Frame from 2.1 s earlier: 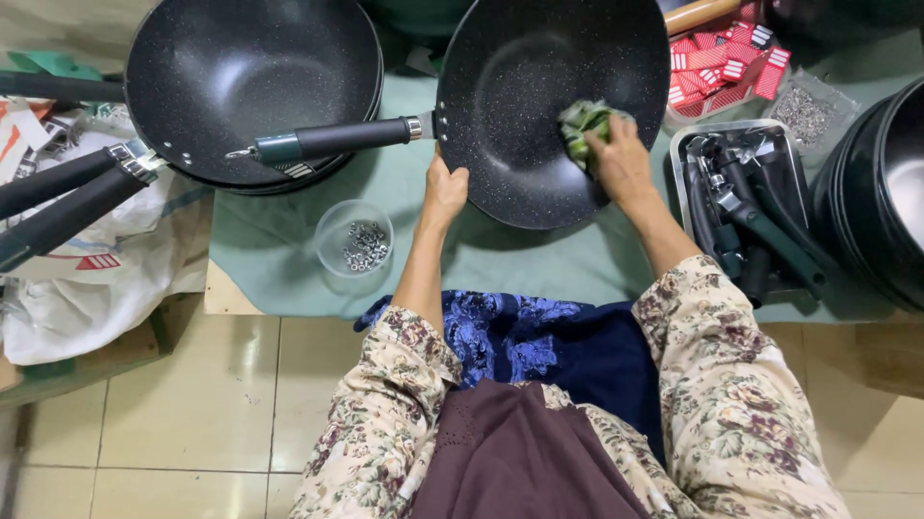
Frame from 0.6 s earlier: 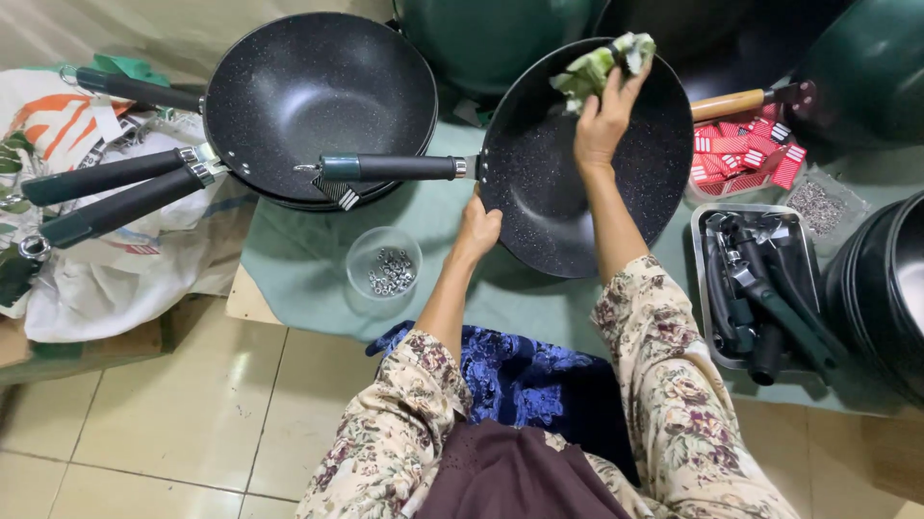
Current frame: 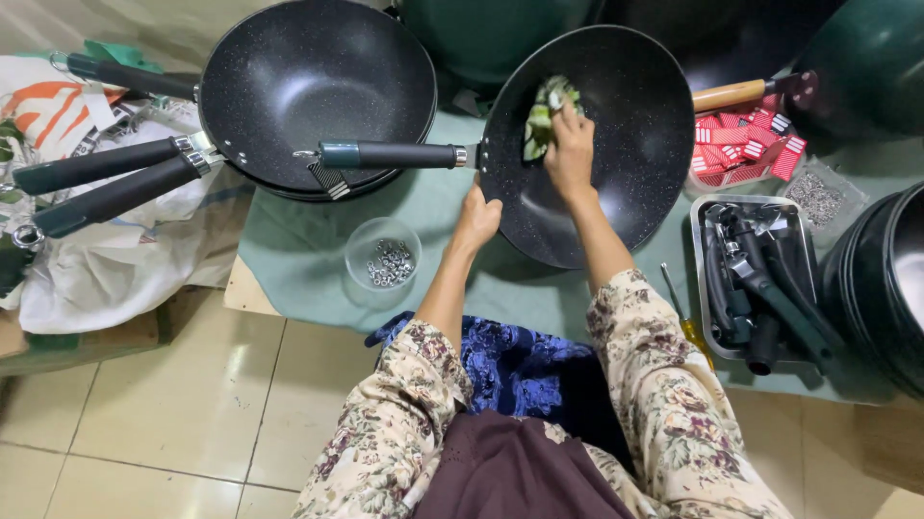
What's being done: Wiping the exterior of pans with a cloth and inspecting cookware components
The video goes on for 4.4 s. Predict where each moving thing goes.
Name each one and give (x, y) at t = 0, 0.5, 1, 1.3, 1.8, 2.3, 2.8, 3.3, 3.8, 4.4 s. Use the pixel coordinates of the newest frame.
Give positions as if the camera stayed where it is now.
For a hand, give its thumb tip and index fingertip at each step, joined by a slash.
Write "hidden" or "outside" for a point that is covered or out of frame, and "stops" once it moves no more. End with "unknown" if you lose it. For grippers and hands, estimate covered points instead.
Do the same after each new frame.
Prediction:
black speckled wok with long handle: (586, 144) (587, 146) (594, 153) (597, 157) (594, 158) (587, 162) stops
green and white patterned cloth: (547, 115) (515, 184) (502, 178) (516, 180) (545, 219) (556, 231) (527, 245) (576, 229) (583, 179) (592, 141)
left hand: (495, 205)/(492, 177) (498, 201)/(494, 173) (504, 198)/(497, 170) (513, 191)/(496, 166) (499, 187)/(489, 165) (491, 193)/(481, 170) stops
right hand: (554, 132)/(550, 114) (516, 206)/(516, 181) (517, 204)/(498, 185) (528, 201)/(509, 178) (561, 229)/(542, 215) (565, 255)/(554, 236) (530, 261)/(515, 240) (585, 255)/(575, 233) (574, 191)/(586, 173) (587, 147)/(595, 135)

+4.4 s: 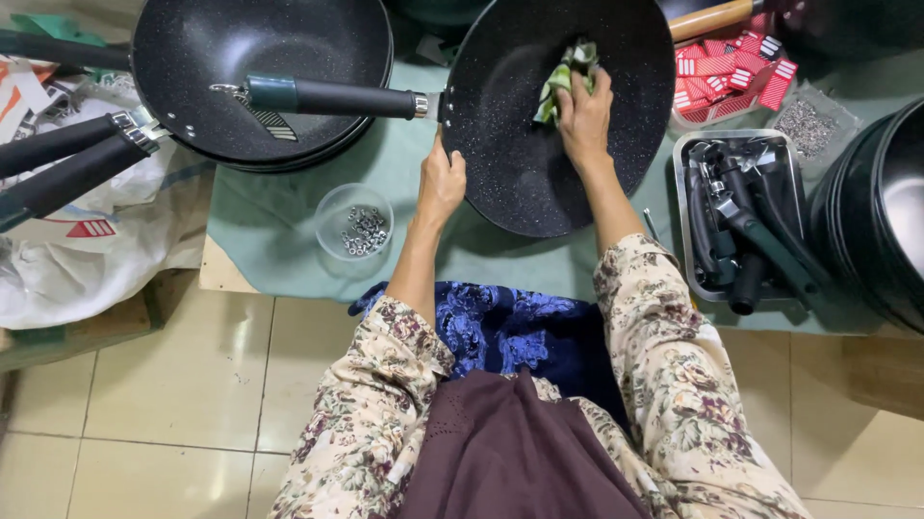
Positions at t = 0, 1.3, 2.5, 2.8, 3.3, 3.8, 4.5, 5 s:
green and white patterned cloth: (566, 81) (519, 168) (646, 105) (589, 165) (613, 38) (633, 33) outside (472, 92)
right hand: (561, 88)/(569, 74) (531, 185)/(527, 182) (650, 123)/(641, 113) (591, 180)/(587, 166) (611, 73)/(607, 46) (622, 45)/(639, 20) (522, 16)/outside (466, 110)/(469, 88)

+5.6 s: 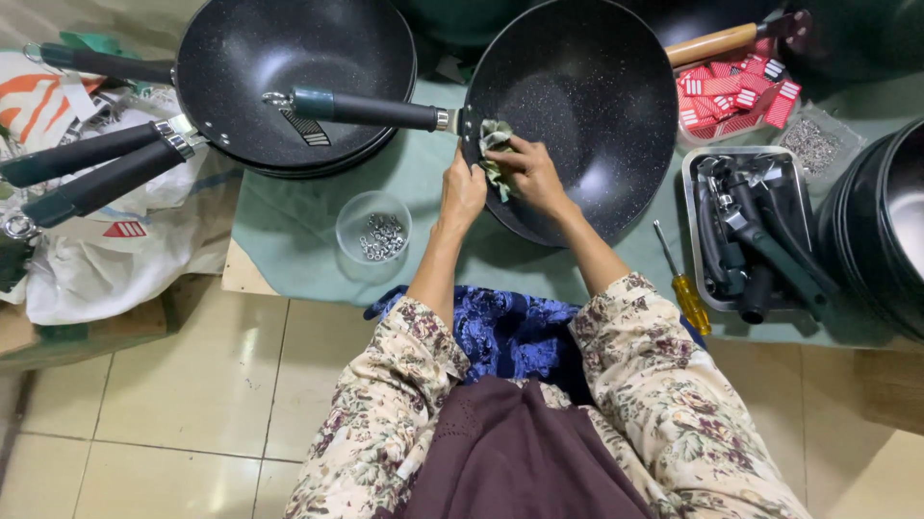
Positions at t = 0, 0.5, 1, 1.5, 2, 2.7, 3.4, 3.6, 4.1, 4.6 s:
green and white patterned cloth: (497, 156) (507, 186) (527, 189) (554, 221) (527, 210) (542, 199) (532, 95) (502, 158) (561, 80) (571, 195)
left hand: (475, 162)/(463, 133) (478, 162)/(469, 134) (482, 169)/(474, 142) (480, 170)/(473, 144) (484, 170)/(475, 144) (478, 169)/(471, 145) (480, 165)/(470, 137) (477, 165)/(467, 138) (482, 166)/(470, 137) (482, 168)/(479, 143)
right hand: (502, 167)/(486, 151) (512, 202)/(498, 187) (525, 204)/(523, 189) (555, 233)/(548, 226) (532, 227)/(520, 212) (541, 232)/(536, 205) (545, 129)/(524, 95) (511, 189)/(497, 164) (550, 118)/(553, 91) (574, 217)/(569, 204)

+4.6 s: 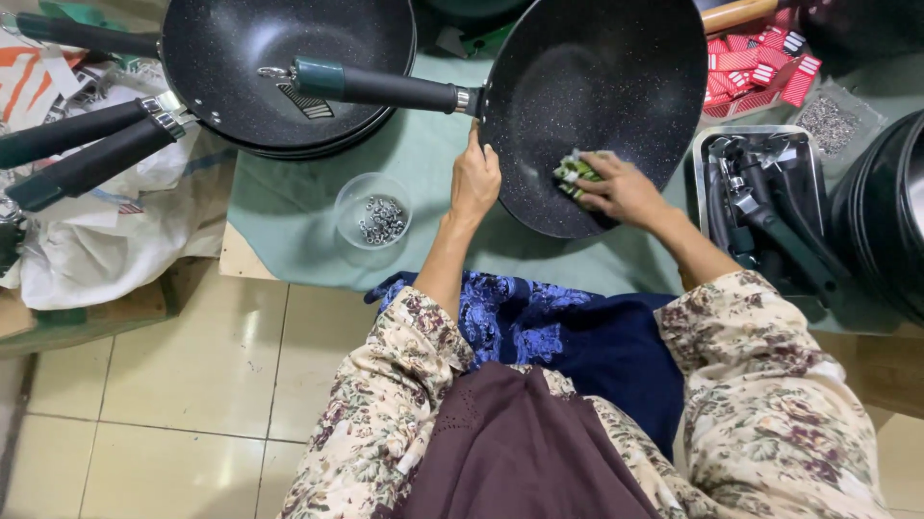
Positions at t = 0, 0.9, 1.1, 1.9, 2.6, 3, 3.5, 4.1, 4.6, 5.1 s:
green and white patterned cloth: (577, 176) (611, 179) (569, 193) (501, 159) (493, 95) (488, 67) outside (629, 44) (506, 116) (652, 112)
right hand: (581, 199)/(575, 185) (614, 204)/(608, 185) (568, 220)/(564, 200) (501, 177)/(487, 153) (492, 111)/(491, 81) (490, 95)/(484, 65) (549, 13)/outside (632, 89)/(614, 63) (493, 162)/(493, 127) (640, 145)/(639, 128)

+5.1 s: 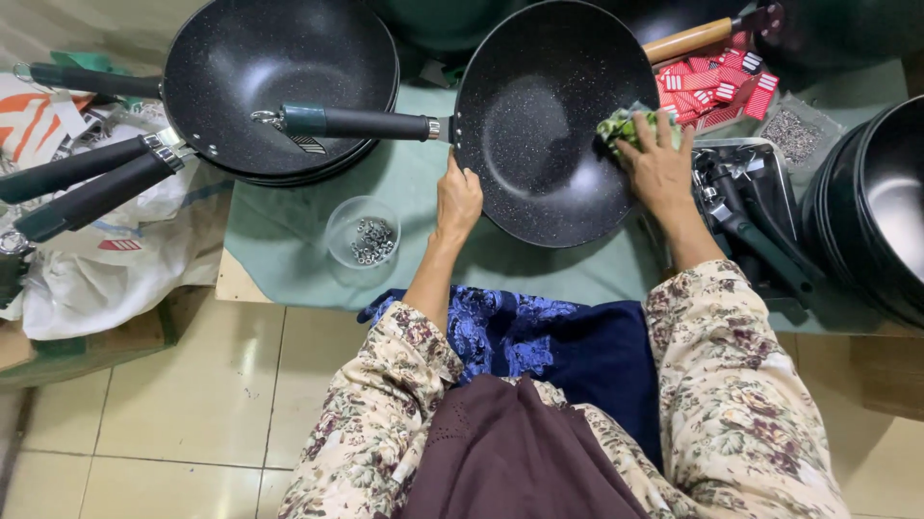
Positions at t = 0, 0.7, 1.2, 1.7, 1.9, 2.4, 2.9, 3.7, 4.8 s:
black speckled wok with long handle: (557, 124) (552, 128) (520, 96) (323, 57) (292, 59) (280, 55) (278, 61) (280, 71) (261, 73)
green and white patterned cloth: (630, 130) (641, 161) (642, 122) (444, 48) (394, 45) (373, 43) (368, 44) (363, 55) (622, 157)
left hand: (467, 170)/(456, 144) (459, 174)/(450, 147) (404, 164)/(407, 160) (246, 152)/(241, 135) (223, 145)/(225, 139) (222, 132)/(230, 136) (216, 123)/(223, 133) (210, 136)/(208, 135) (506, 157)/(521, 149)
right hand: (620, 160)/(618, 145) (632, 188)/(641, 153) (629, 163)/(640, 117) (435, 96)/(433, 41) (393, 94)/(385, 38) (378, 90)/(368, 38) (380, 84)/(363, 40) (382, 94)/(356, 52) (619, 186)/(617, 154)

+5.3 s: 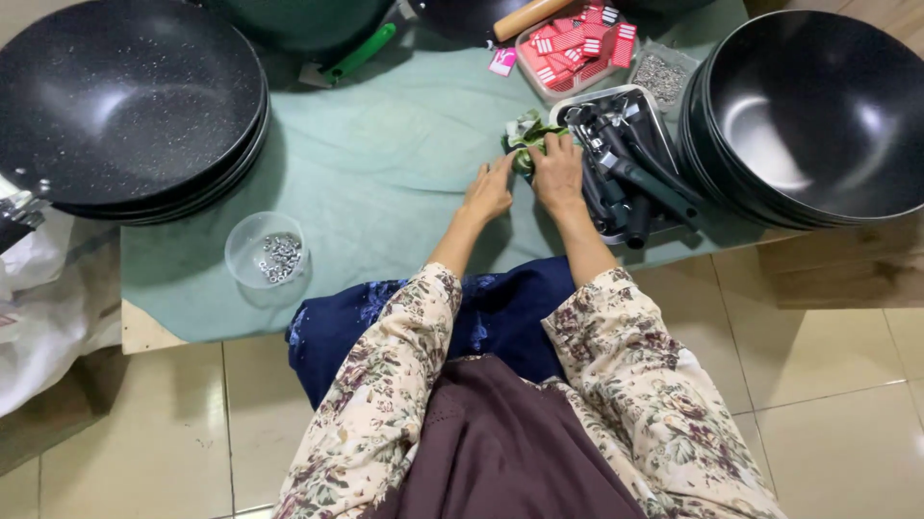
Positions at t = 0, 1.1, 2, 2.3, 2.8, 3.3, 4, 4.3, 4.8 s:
green and white patterned cloth: (530, 140) (537, 161) stops
black wok without handle: (826, 115) (827, 113) (851, 106) (861, 101) (827, 53) (633, 54) (524, 91) (483, 99) (439, 125)
left hand: (503, 190)/(516, 151) (708, 166)/(706, 156) (729, 151)/(710, 119) (725, 148)/(708, 113) (670, 119)/(660, 76) (518, 158)/(507, 130) (500, 226)/(479, 202) (473, 238)/(493, 212) (419, 232)/(413, 253)
right hand: (536, 158)/(529, 151) (923, 197)/outside outside outside outside (763, 90)/(786, 45) (618, 38)/outside (544, 33)/outside (477, 2)/(481, 16)

